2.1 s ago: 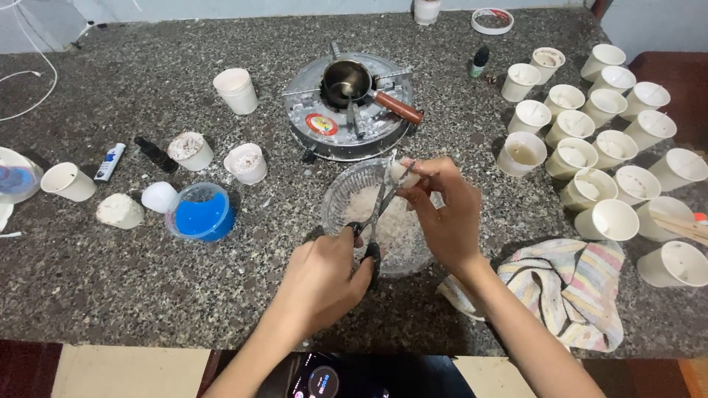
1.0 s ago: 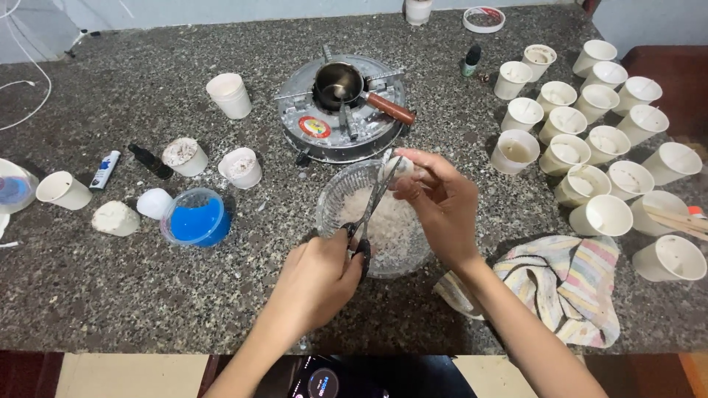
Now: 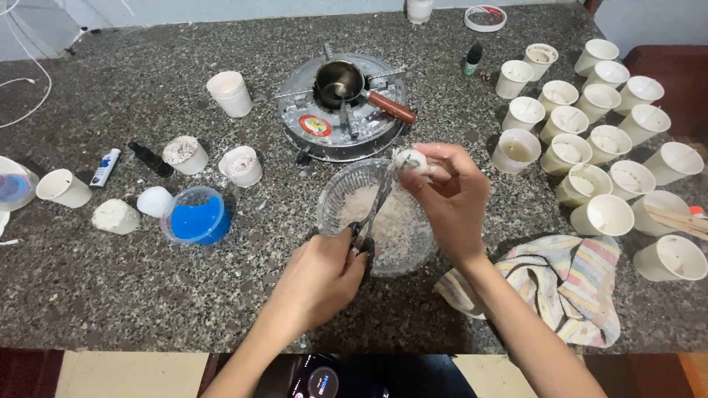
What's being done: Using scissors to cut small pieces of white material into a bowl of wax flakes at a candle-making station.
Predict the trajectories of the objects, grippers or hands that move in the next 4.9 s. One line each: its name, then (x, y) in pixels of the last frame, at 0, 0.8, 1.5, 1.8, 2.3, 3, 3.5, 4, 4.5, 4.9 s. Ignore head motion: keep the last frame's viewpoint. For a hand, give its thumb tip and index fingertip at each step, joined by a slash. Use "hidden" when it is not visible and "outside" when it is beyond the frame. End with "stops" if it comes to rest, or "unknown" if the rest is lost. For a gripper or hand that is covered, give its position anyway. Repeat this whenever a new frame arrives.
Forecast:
small white wax piece: (409, 163) (406, 170) (407, 169) (409, 170) (406, 170) (402, 165) (391, 173) (397, 170) (396, 170) (406, 161)
left hand: (364, 255)/(344, 271) (357, 256)/(343, 276) (367, 257)/(345, 265) (357, 254)/(346, 272) (369, 257)/(345, 266) (351, 253)/(341, 261) (355, 254)/(339, 248) (353, 249)/(347, 261) (356, 253)/(346, 267) (357, 250)/(350, 262)
right hand: (400, 175)/(413, 150) (398, 184)/(413, 165) (402, 181)/(417, 169) (402, 182)/(418, 169) (400, 186)/(417, 173) (400, 170)/(398, 151) (391, 181)/(388, 166) (394, 174)/(394, 164) (397, 172)/(393, 171) (405, 164)/(402, 167)

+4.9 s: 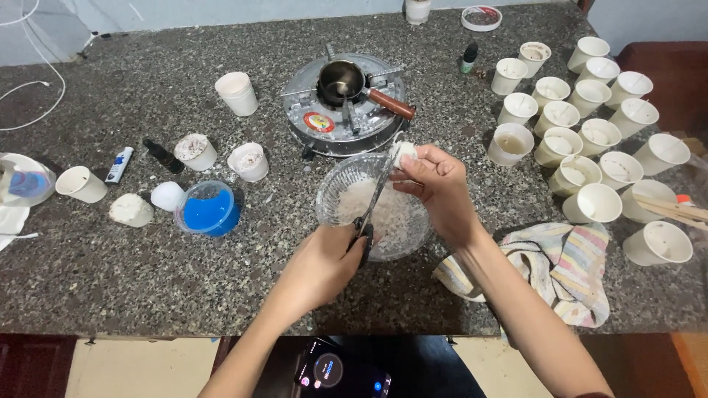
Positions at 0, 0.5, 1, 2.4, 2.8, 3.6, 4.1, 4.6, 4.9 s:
black-handled scissors: (368, 212) (364, 209) (366, 205) (369, 209) (369, 211) (360, 210) (360, 213) (352, 209) (348, 214)
small white wax piece: (404, 154) (394, 166) (397, 160) (401, 168) (410, 173) (400, 170) (398, 176) (396, 158) (385, 176)
left hand: (358, 238)/(353, 251) (355, 235)/(347, 241) (356, 240)/(346, 246) (359, 245)/(339, 228) (355, 246)/(337, 223) (348, 247)/(338, 242) (345, 247)/(333, 234) (345, 241)/(322, 255) (348, 242)/(319, 256)
right hand: (403, 156)/(400, 159) (391, 173)/(394, 166) (399, 163)/(394, 163) (409, 169)/(396, 174) (415, 162)/(400, 172) (408, 168)/(388, 176) (403, 173)/(394, 183) (397, 160)/(395, 174) (379, 188)/(385, 187)

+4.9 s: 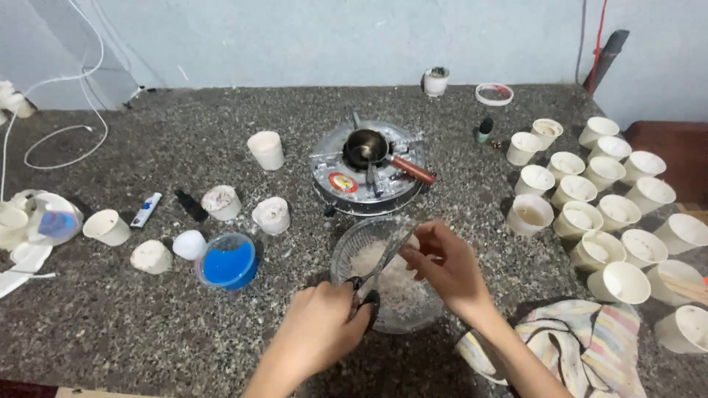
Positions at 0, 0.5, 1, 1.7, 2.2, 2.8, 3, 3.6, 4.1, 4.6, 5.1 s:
black-handled scissors: (371, 276) (363, 265) (357, 273) (362, 250) (358, 234) (378, 264) (366, 269) (398, 254) (404, 248) (392, 255) (392, 256)
small white wax piece: (409, 241) (392, 261) (414, 248) (442, 232) (445, 226) (445, 219) (448, 215) (443, 220) (442, 220) (450, 222) (444, 228)
glass bowl of wax flakes: (389, 274) (389, 274) (403, 276) (426, 262) (428, 254) (438, 263) stops
left hand: (370, 307)/(340, 320) (358, 291)/(339, 304) (347, 293)/(338, 284) (340, 267)/(324, 270) (345, 259)/(323, 244) (365, 288)/(346, 294) (359, 278)/(347, 295) (388, 280)/(369, 276) (396, 273)/(375, 264) (385, 273)/(364, 283) (381, 281)/(365, 289)
right hand: (404, 253)/(409, 252) (386, 270)/(385, 254) (409, 254)/(417, 257) (434, 234)/(446, 237) (439, 233)/(455, 231) (436, 224)/(441, 226) (441, 222)/(441, 225) (452, 217)/(445, 229) (451, 223)/(438, 229) (457, 216)/(467, 240) (443, 227)/(462, 249)

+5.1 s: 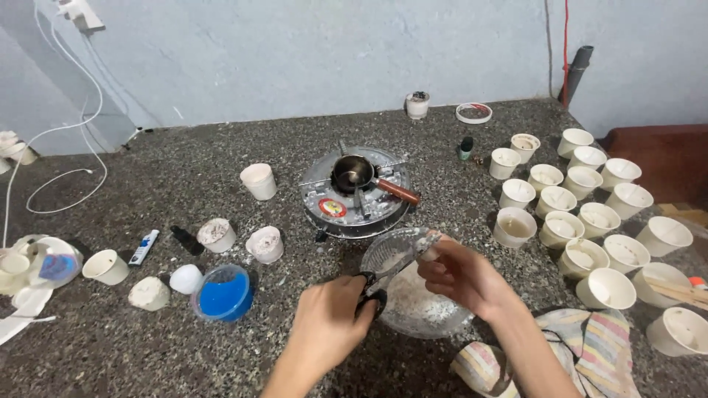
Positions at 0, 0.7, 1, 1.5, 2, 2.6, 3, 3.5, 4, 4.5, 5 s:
left hand: (372, 302)/(356, 311) (375, 308)/(364, 320) (382, 307)/(368, 312) (387, 307)/(368, 299) (380, 306)/(368, 305) (372, 308)/(360, 322) (370, 307)/(355, 320) (386, 304)/(367, 299) (373, 311)/(365, 326) (377, 310)/(367, 322) (379, 314)/(367, 322)
right hand: (428, 246)/(447, 265) (439, 230)/(430, 250) (431, 241)/(438, 248) (432, 241)/(417, 242) (428, 249)/(431, 263) (434, 240)/(442, 254) (433, 240)/(439, 254) (428, 247)/(416, 251) (432, 244)/(441, 259) (431, 243)/(437, 246) (428, 239)/(433, 245)

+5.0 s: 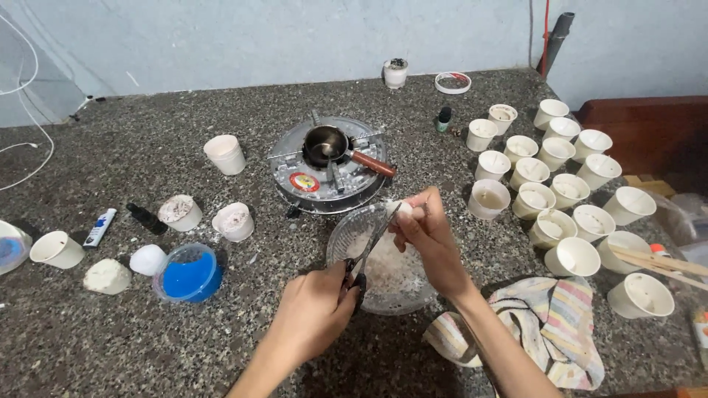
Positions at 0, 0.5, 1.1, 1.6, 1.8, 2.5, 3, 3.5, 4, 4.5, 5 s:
black-handled scissors: (363, 258) (366, 262) (365, 264) (367, 263) (368, 264) (369, 264) (373, 267) (374, 268) (367, 263) (367, 264) (371, 267)
small white wax piece: (402, 211) (413, 203) (403, 217) (406, 212) (407, 211) (401, 214) (405, 211) (410, 208) (397, 218) stops
left hand: (352, 290)/(340, 298) (356, 290)/(347, 304) (360, 292)/(350, 298) (361, 291)/(348, 304) (362, 293)/(350, 310) (374, 289)/(356, 311) (369, 295)/(362, 300) (378, 291)/(364, 303) (366, 291)/(354, 294) (363, 291)/(353, 299) (369, 295)/(353, 300)
right hand: (401, 212)/(406, 218) (415, 206)/(421, 210) (401, 217)/(405, 222) (406, 213)/(409, 216) (407, 212)/(409, 213) (402, 216)/(401, 216) (406, 215)/(406, 218) (409, 216)/(419, 216) (393, 222)/(399, 221) (400, 220)/(407, 222) (403, 218)/(402, 228)

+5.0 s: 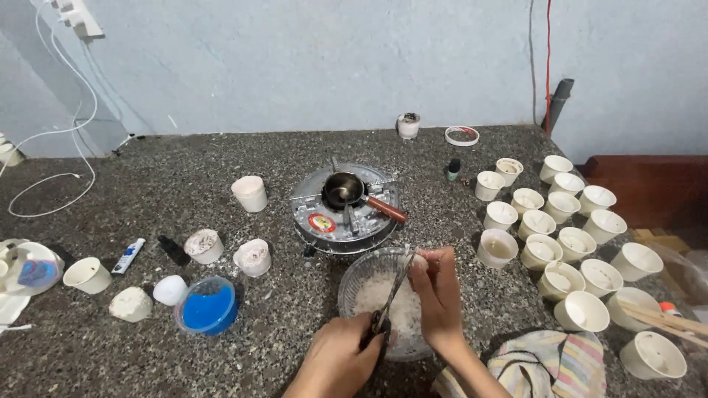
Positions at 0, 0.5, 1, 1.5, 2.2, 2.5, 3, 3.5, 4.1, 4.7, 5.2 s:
black-handled scissors: (386, 308) (382, 308) (381, 305) (382, 303) (379, 301) (378, 303) (377, 298) (377, 300) (380, 302) (375, 302) (372, 299)
left hand: (383, 337)/(367, 341) (382, 334)/(364, 339) (374, 333)/(363, 337) (378, 334)/(364, 340) (375, 333)/(360, 329) (373, 333)/(358, 331) (377, 333)/(352, 323) (372, 332)/(349, 325) (378, 334)/(353, 329) (366, 331)/(350, 333) (370, 330)/(348, 334)
right hand: (419, 263)/(418, 273) (419, 265)/(418, 266) (416, 266)/(417, 269) (418, 263)/(422, 266) (418, 263)/(422, 266) (424, 257)/(423, 257) (420, 258)/(412, 262) (421, 255)/(419, 267) (422, 255)/(414, 265) (422, 256)/(418, 267) (424, 254)/(412, 266)

